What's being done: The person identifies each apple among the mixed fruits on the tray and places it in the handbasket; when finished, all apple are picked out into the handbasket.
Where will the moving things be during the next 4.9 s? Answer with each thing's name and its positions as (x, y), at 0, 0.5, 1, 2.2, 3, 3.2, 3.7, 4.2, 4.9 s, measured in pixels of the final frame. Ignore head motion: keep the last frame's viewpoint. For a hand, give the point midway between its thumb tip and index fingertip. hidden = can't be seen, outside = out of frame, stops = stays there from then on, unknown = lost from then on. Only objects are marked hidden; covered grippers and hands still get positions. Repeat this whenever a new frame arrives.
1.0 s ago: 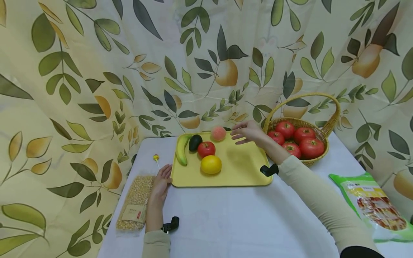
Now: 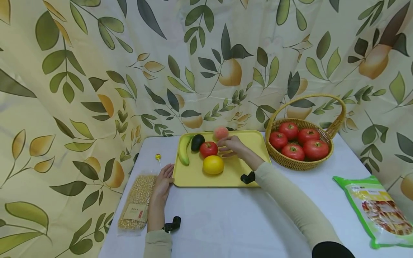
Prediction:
red apple: (208, 150) (208, 150) (209, 150) (218, 143) (229, 140) (231, 140) (238, 138) (246, 137) (257, 136)
right hand: (225, 143) (223, 143) (222, 143) (232, 136) (243, 132) (246, 132) (252, 130) (261, 130) (273, 129)

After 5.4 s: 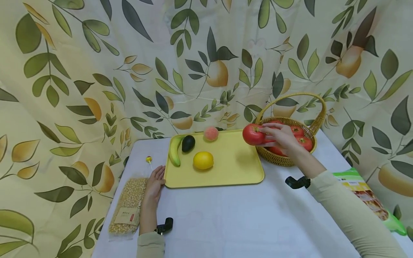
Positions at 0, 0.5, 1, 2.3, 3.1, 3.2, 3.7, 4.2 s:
red apple: (254, 134) (262, 134) (269, 133) (281, 130) (283, 132) stops
right hand: (268, 127) (276, 126) (283, 126) (295, 123) (296, 127) (297, 127) (298, 125) (299, 123)

